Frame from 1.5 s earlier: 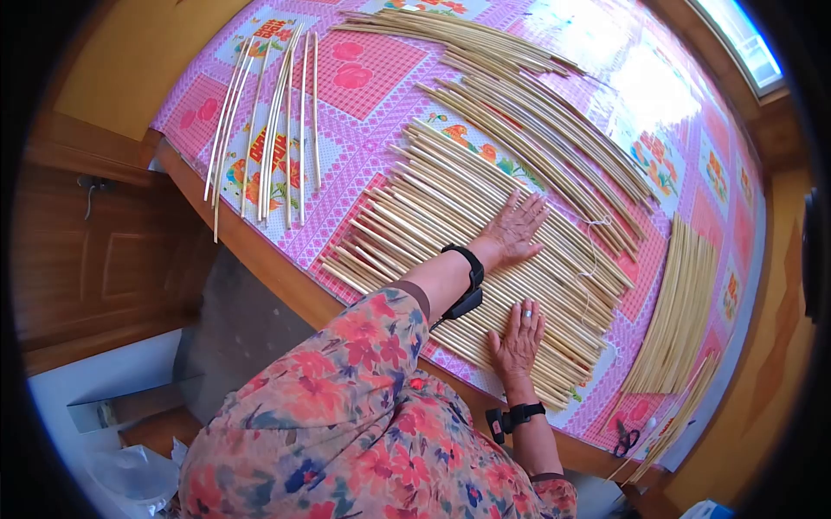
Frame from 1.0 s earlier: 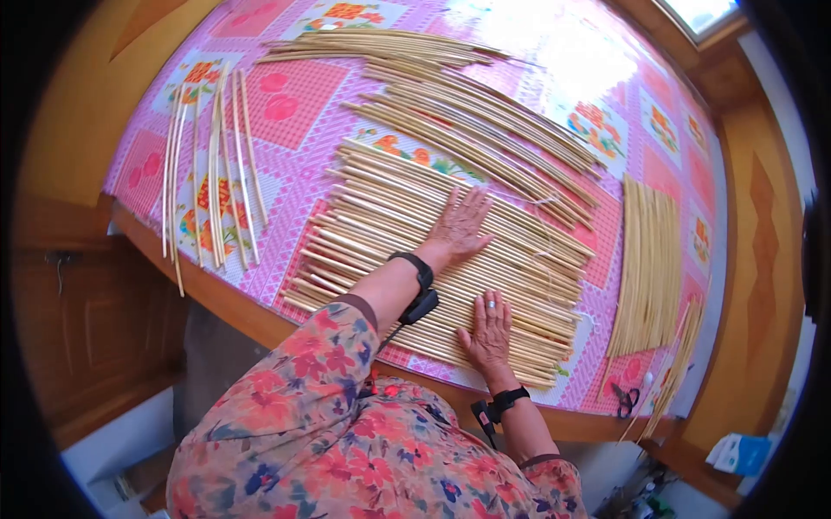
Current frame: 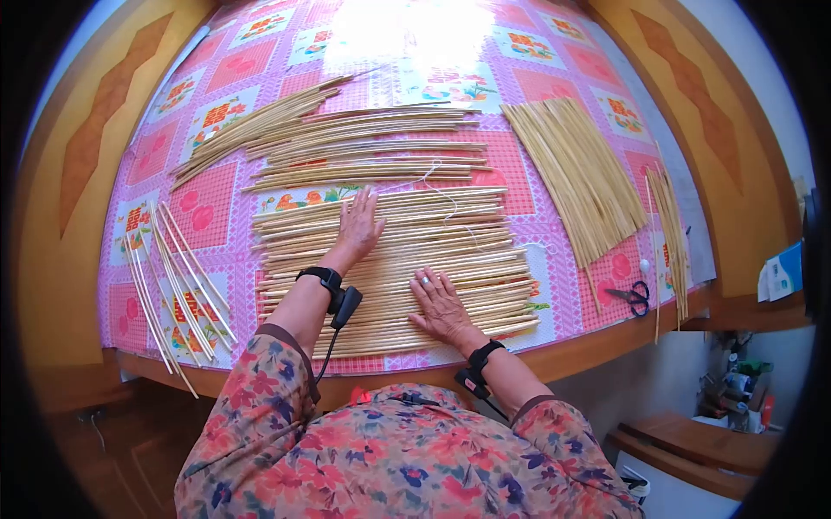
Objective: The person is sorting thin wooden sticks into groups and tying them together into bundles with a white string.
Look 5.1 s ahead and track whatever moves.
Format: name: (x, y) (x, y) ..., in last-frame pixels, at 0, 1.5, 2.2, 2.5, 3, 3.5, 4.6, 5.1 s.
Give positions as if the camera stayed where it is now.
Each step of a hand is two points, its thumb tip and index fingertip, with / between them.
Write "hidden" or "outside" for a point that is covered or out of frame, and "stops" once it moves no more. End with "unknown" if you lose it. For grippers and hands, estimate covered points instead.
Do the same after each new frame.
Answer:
white string: (453, 211) (453, 211) (440, 166) (441, 168) (428, 165) (417, 198) (436, 211) (428, 212)
left hand: (383, 219)/(373, 189) (375, 225)/(364, 199) (373, 229)/(365, 201) (374, 230)/(366, 201) (374, 232)/(367, 201) (373, 231)/(367, 200) (374, 222)/(366, 198) (369, 191)/(366, 196)
right hand: (410, 314)/(414, 278) (387, 235)/(393, 200) (402, 180)/(397, 174) (402, 185)/(401, 183) (394, 168)/(394, 166) (374, 157)/(374, 155) (427, 171)/(428, 165) (487, 206)/(485, 189)

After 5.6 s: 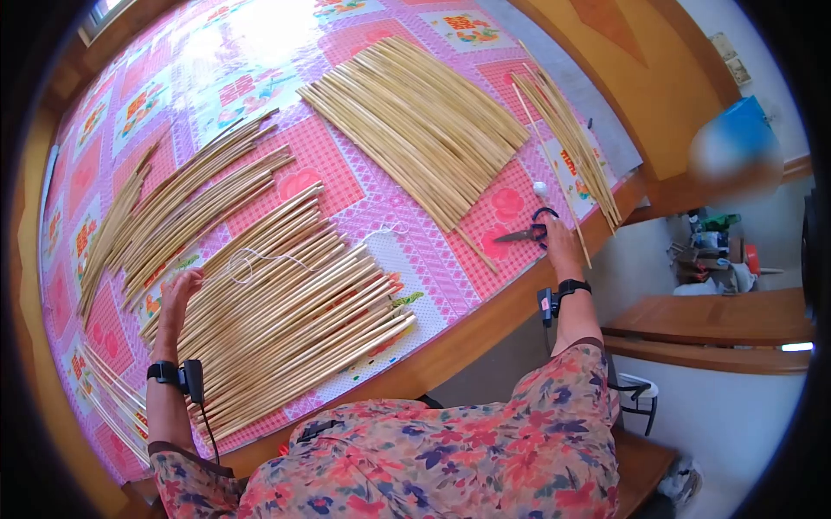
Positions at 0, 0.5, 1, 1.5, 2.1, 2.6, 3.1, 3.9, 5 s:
white string: (257, 259) (250, 260) (244, 264) (237, 261) (237, 263) (236, 261) (236, 260) (225, 278) (237, 378)
blue-handled scissors: (532, 232) (531, 244) (334, 244) (225, 289) (213, 292) (208, 292) (211, 290) (218, 260) (512, 242)
left hand: (188, 271)/(200, 274) (187, 276)/(185, 278) (204, 277)/(199, 281) (190, 271)/(189, 268) (184, 270)/(187, 271) (187, 279)/(190, 282) (187, 279)/(190, 283) (185, 277)/(191, 278) (167, 402)/(187, 402)
right hand: (552, 230)/(545, 214) (546, 255)/(547, 237) (338, 231)/(337, 230) (224, 278)/(232, 298) (211, 277)/(218, 301) (207, 278)/(213, 301) (206, 280)/(217, 299) (211, 261)/(216, 270) (522, 248)/(517, 239)

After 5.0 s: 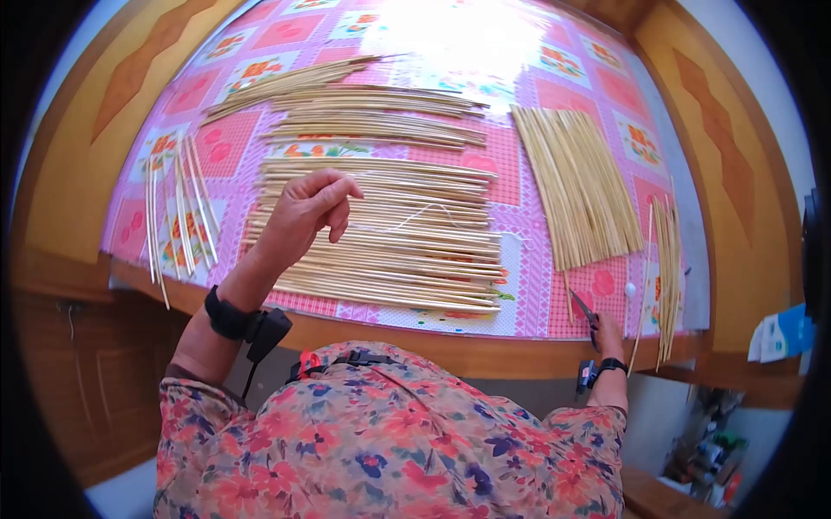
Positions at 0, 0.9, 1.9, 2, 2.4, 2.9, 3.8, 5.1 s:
white string: (426, 209) (369, 277) (329, 254) (338, 255) (324, 245) (312, 254) (389, 224) (349, 255)
left hand: (343, 178)/(357, 194) (303, 226)/(330, 240) (172, 188)/(181, 186) (165, 185)/(173, 184) (152, 176)/(159, 176) (213, 111)/(220, 113) (307, 224)/(315, 231) (344, 263)/(344, 260)
right hand: (595, 323)/(596, 314) (524, 251)/(534, 221) (524, 303)/(522, 302) (540, 307)/(538, 307) (558, 298)/(556, 298) (482, 383)/(480, 381) (491, 192)/(493, 189) (367, 265)/(358, 250)

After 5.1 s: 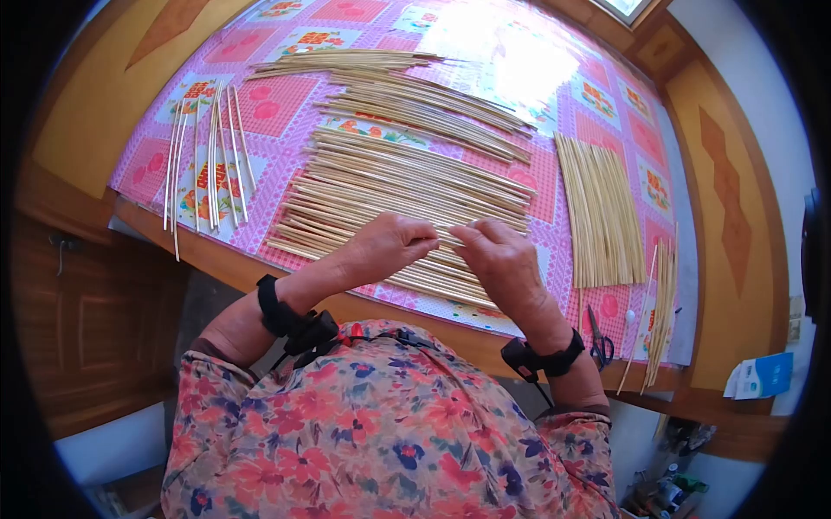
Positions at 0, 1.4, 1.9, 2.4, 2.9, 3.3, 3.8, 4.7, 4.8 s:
white string: (444, 235) (424, 239) (421, 244) (425, 223) (428, 205) stops
left hand: (435, 242)/(431, 239) (418, 233)/(414, 235) (418, 233)/(416, 235) (420, 223)/(425, 228) (422, 218)/(430, 216) (422, 215)/(430, 216) (421, 212)/(428, 214) (412, 201)/(420, 204) (411, 200)/(419, 203)
right hand: (463, 247)/(461, 232) (437, 243)/(428, 242) (427, 250)/(421, 253) (422, 228)/(422, 236) (428, 208)/(428, 200) (434, 214)/(435, 206) (436, 221)/(431, 204) (432, 216)/(434, 199) (430, 216)/(436, 203)

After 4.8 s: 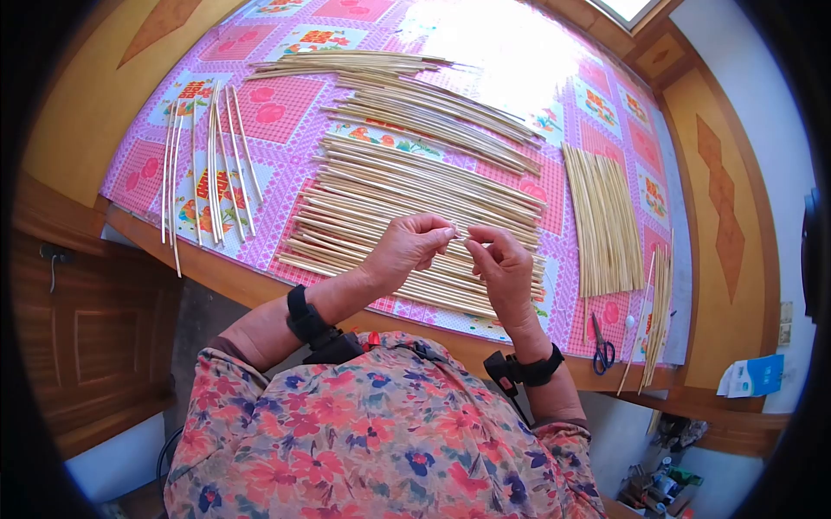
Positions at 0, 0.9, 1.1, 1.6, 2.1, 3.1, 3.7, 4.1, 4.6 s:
right hand: (467, 244)/(472, 230) (467, 240)/(464, 234) (469, 235)/(465, 234) (462, 236)/(457, 237) (470, 232)/(466, 233) (463, 234)/(454, 229) (460, 235)/(453, 235) (463, 231)/(462, 227) (453, 237)/(452, 233)

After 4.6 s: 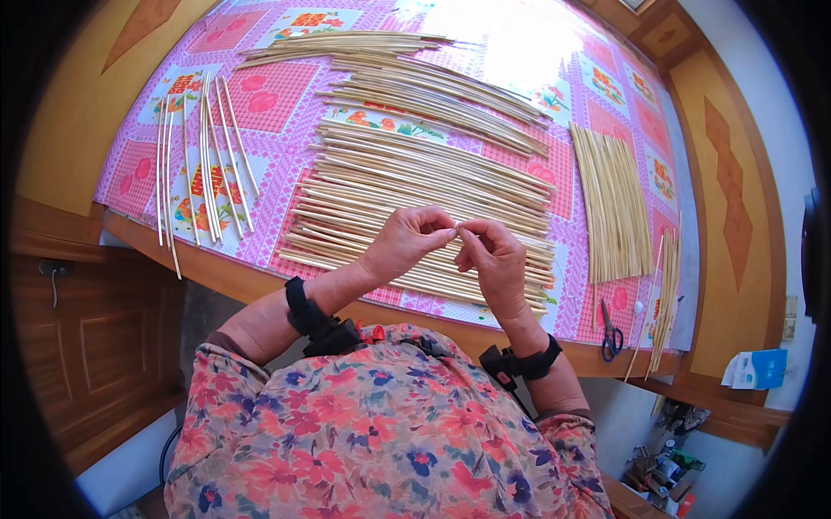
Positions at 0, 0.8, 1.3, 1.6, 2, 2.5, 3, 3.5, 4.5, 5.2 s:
white string: (458, 226) (466, 223) (464, 225) (463, 227) (464, 230) (464, 234) (461, 230) (464, 234) (460, 244) (453, 243)
left hand: (453, 232)/(457, 230) (456, 219)/(462, 223) (459, 222)/(462, 225) (459, 223)/(462, 227) (461, 228)/(470, 226) (463, 229)/(468, 230) (462, 227)/(465, 239) (453, 230)/(462, 235) (454, 237)/(455, 248) (443, 236)/(447, 248)

